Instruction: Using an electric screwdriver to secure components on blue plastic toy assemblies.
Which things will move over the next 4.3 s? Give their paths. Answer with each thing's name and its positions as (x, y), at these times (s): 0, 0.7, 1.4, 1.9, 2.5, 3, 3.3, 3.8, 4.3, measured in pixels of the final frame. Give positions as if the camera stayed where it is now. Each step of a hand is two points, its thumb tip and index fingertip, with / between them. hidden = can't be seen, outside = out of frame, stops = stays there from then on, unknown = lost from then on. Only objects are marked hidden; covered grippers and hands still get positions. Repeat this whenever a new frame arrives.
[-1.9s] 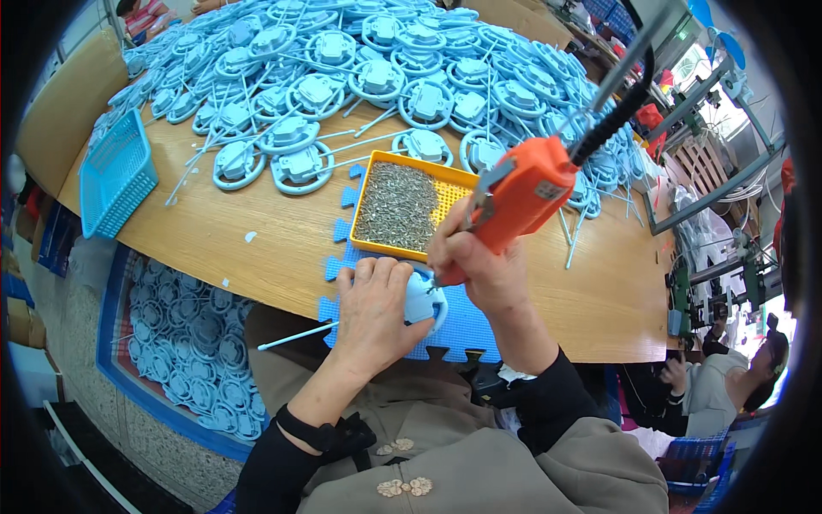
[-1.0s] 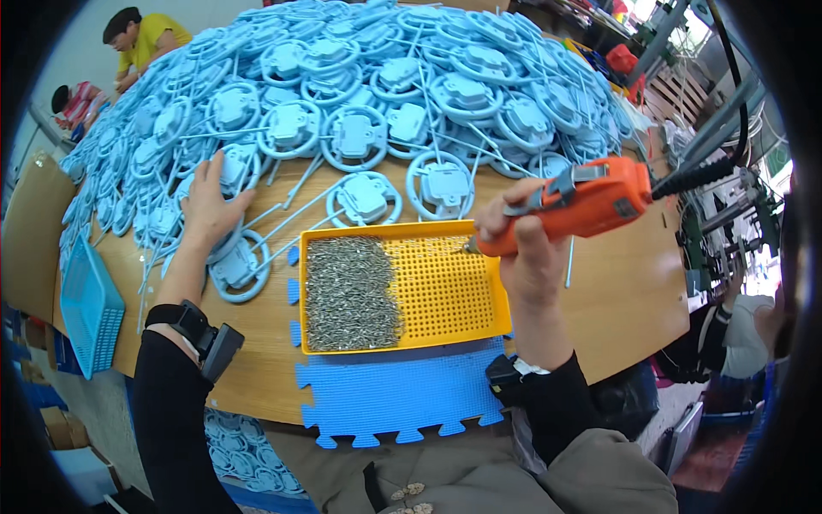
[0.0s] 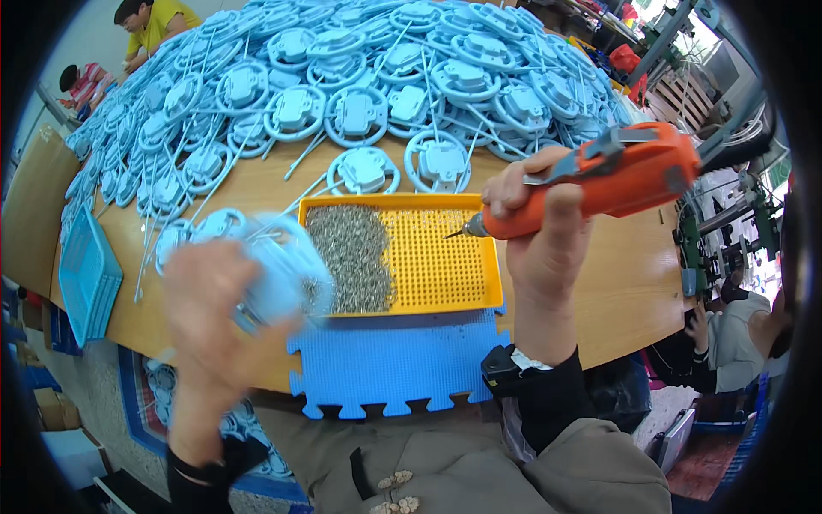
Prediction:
orange electric screwdriver: (591, 182) (491, 373) (491, 352) (482, 322) (563, 184) (547, 164) (550, 168) (529, 345) (500, 364)
blue toy steering wheel: (283, 272) (366, 373) (367, 368) (365, 373) hidden hidden hidden hidden hidden
blue toy steering wheel: (211, 228) (211, 228) (211, 228) (211, 228) (211, 228) (213, 234) (241, 291) (373, 360) (375, 361)
left hand: (291, 309)/(263, 268) (386, 390)/(369, 355) (394, 383)/(379, 354) (389, 382)/(375, 351) (212, 325)/(186, 275) (208, 242)/(202, 211) (224, 324)/(207, 270) (401, 374)/(355, 339) (406, 376)/(358, 335)
right hand: (575, 196)/(531, 168) (453, 438)/(408, 342) (425, 415)/(408, 330) (381, 396)/(385, 328) (526, 187)/(516, 170) (511, 165)/(502, 158) (514, 168)/(504, 158) (514, 406)/(450, 319) (412, 437)/(404, 349)

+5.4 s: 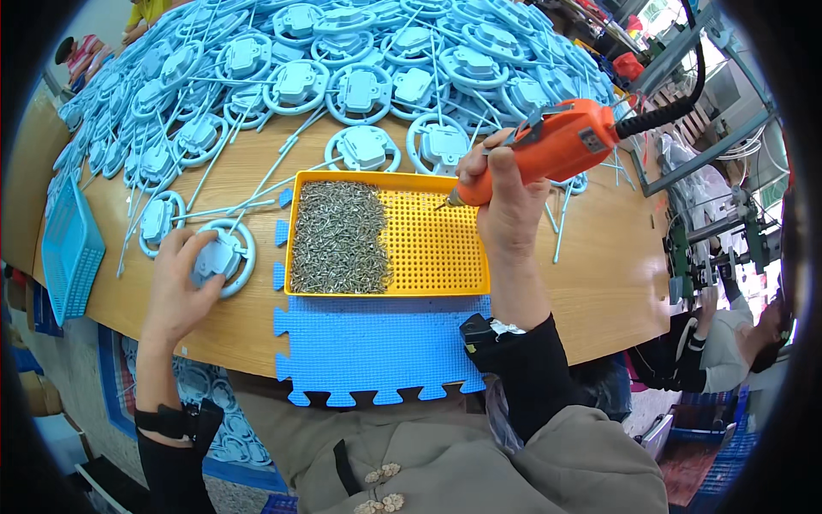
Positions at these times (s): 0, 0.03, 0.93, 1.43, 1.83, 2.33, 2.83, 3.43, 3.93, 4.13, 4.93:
orange electric screwdriver: (542, 152) (540, 150) (570, 307) (550, 330) (547, 335) (492, 310) (587, 259) (580, 237) (593, 187) (590, 189) (587, 161)
blue toy steering wheel: (221, 257) (216, 265) (386, 344) (387, 344) (387, 340) (391, 342) (190, 397) hidden hidden hidden hidden
blue toy steering wheel: (358, 91) (358, 91) (358, 91) (358, 91) (358, 91) (358, 91) (358, 91) (358, 91) (358, 91) (354, 95) (277, 115)
left hand: (209, 284)/(205, 234) (207, 287)/(205, 238) (393, 369)/(371, 320) (401, 368)/(372, 324) (399, 365)/(374, 319) (404, 356)/(376, 313) (229, 407)/(177, 364) unknown
right hand: (498, 145)/(492, 139) (495, 144)/(490, 139) (551, 379)/(477, 288) (478, 398)/(445, 311) (469, 409)/(446, 316) (404, 355)/(427, 337) (580, 318)/(519, 233) (557, 286)/(520, 209) (544, 216)/(524, 161) (545, 214)/(526, 164) (541, 152)/(539, 148)

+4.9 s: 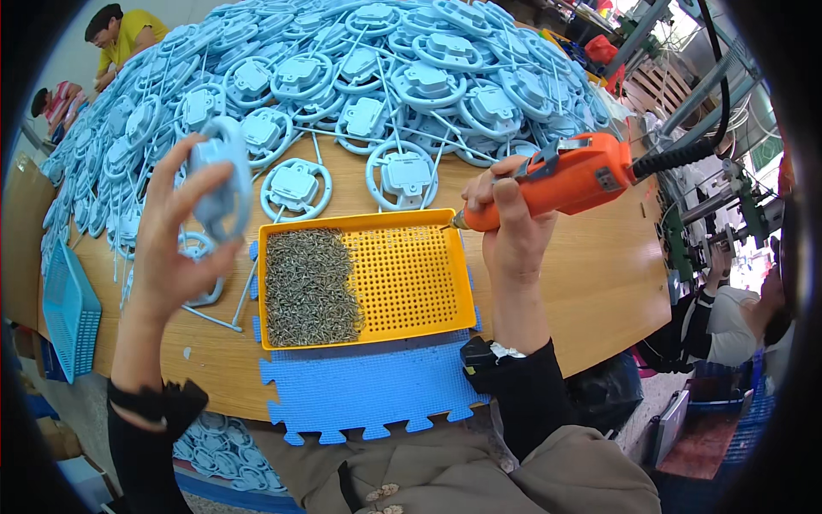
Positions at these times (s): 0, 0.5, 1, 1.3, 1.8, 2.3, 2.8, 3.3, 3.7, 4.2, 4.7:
orange electric screwdriver: (555, 180) (543, 171) (604, 214) (516, 380) (508, 372) (588, 229) (526, 176) (528, 173) (559, 350) (523, 393) (506, 375)
blue toy steering wheel: (221, 180) (359, 389) (366, 386) (364, 386) (363, 389) (234, 453) hidden hidden hidden hidden hidden
blue toy steering wheel: hidden (198, 343) (198, 343) (198, 343) (198, 343) (198, 343) (204, 361) (329, 407) (380, 380) (384, 380) (373, 381)
left hand: (227, 237)/(225, 168) (369, 436)/(387, 404) (377, 408)/(340, 368) (383, 403)/(345, 368) (385, 405)/(347, 370) (262, 467)/(209, 425) (209, 383)/(188, 334) (344, 440)/(303, 393) (388, 404)/(364, 361) (398, 404)/(367, 365) (390, 406)/(360, 368)
right hand: (500, 180)/(500, 170) (493, 169)/(493, 170) (594, 219)/(545, 177) (459, 437)/(418, 352) (379, 420)/(391, 375) (529, 232)/(528, 206) (474, 175)/(477, 170) (484, 175)/(483, 166) (526, 393)/(511, 316) (454, 448)/(438, 366) (413, 447)/(411, 369)

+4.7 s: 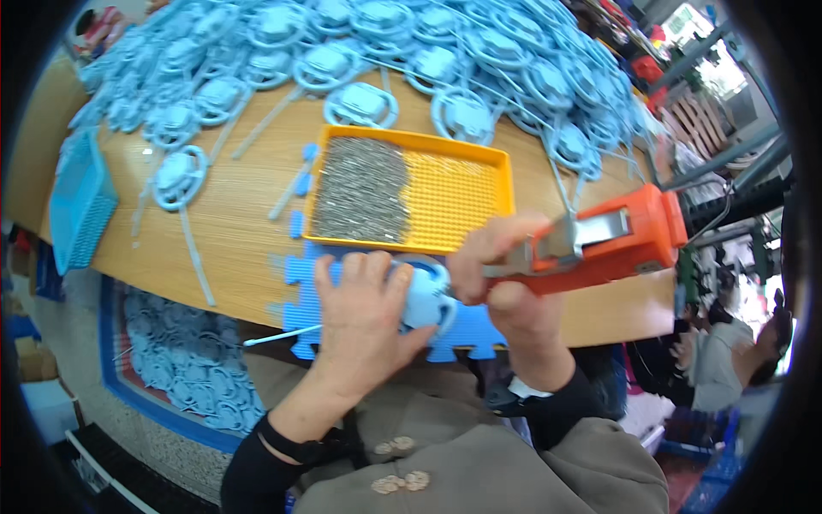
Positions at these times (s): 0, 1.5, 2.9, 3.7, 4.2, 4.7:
orange electric screwdriver: (584, 247) (589, 143) (608, 130) (575, 226) (545, 214) (604, 133)
blue toy steering wheel: (179, 176) (179, 176) (279, 310) (401, 297) (396, 301) hidden
left hand: (426, 329)/(410, 277) (228, 211)/(203, 165) (285, 335)/(263, 303) (410, 322)/(405, 283) (406, 321)/(404, 265) (253, 266)/(237, 198)
right hand: (497, 309)/(490, 250) (539, 136)/(543, 129) (575, 118)/(566, 117) (473, 282)/(464, 228) (428, 277)/(443, 235) (568, 125)/(565, 121)

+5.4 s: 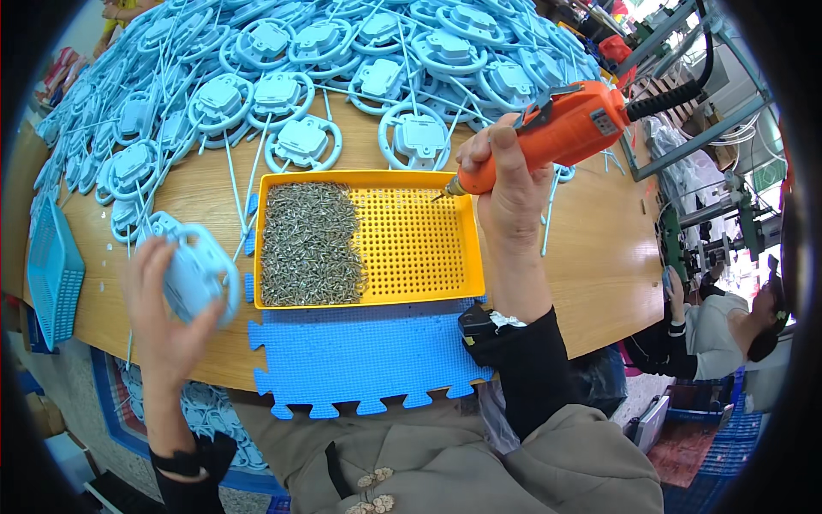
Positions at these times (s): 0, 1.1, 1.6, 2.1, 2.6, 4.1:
orange electric screwdriver: (546, 137) (505, 339) (455, 316) (539, 234) (561, 151) (480, 468)
blue toy steering wheel: (199, 274) (351, 356) (339, 361) hidden hidden hidden
blue toy steering wheel: (134, 167) (134, 167) (134, 167) (134, 167) (158, 185) (330, 393)
blue toy steering wheel: (220, 102) (220, 102) (220, 102) (220, 102) (220, 102) (322, 292)
left hand: (215, 303)/(177, 251) (370, 374)/(331, 332) (358, 387)/(317, 345) (157, 242)/(117, 191) (145, 230)/(153, 166) (352, 419)/(332, 376)
right hand: (499, 132)/(499, 134) (381, 409)/(384, 323) (365, 403)/(372, 329) (539, 272)/(482, 205) (507, 148)/(510, 138) outside/(404, 425)

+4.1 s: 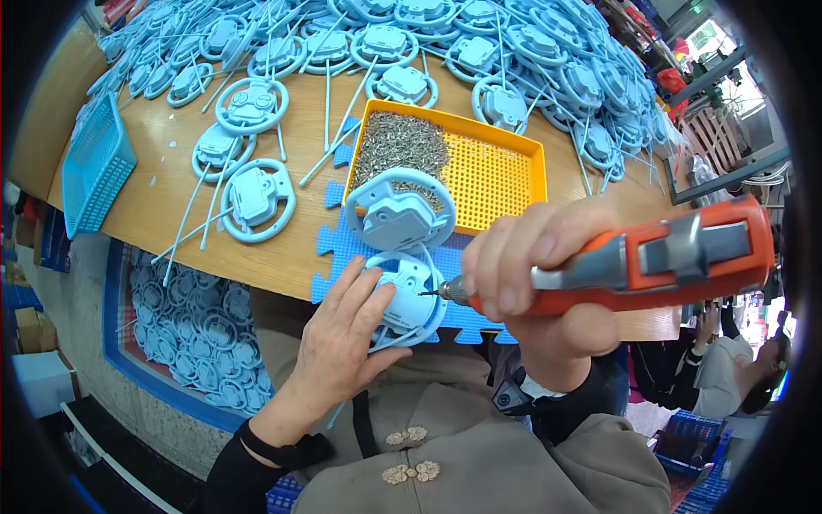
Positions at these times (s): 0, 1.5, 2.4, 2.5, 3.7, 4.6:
orange electric screwdriver: (623, 266) (668, 194) (599, 115) (599, 115) (637, 220) (617, 133)
blue toy steering wheel: (403, 298) (364, 341) (353, 240) (352, 240) (355, 261) hidden
blue toy steering wheel: (401, 212) (457, 268) (464, 295) (464, 295) (453, 276) hidden
left hand: (397, 350)/(398, 291) (381, 378)/(387, 335) (357, 327)/(366, 266) (364, 331)/(373, 266) (457, 306)/(432, 254) (256, 205)/(231, 150)
right hand: (576, 382)/(553, 242) (652, 191)/(628, 160) (570, 97)/(564, 102) (570, 96)/(564, 102) (534, 254)/(538, 217) (589, 135)/(568, 119)

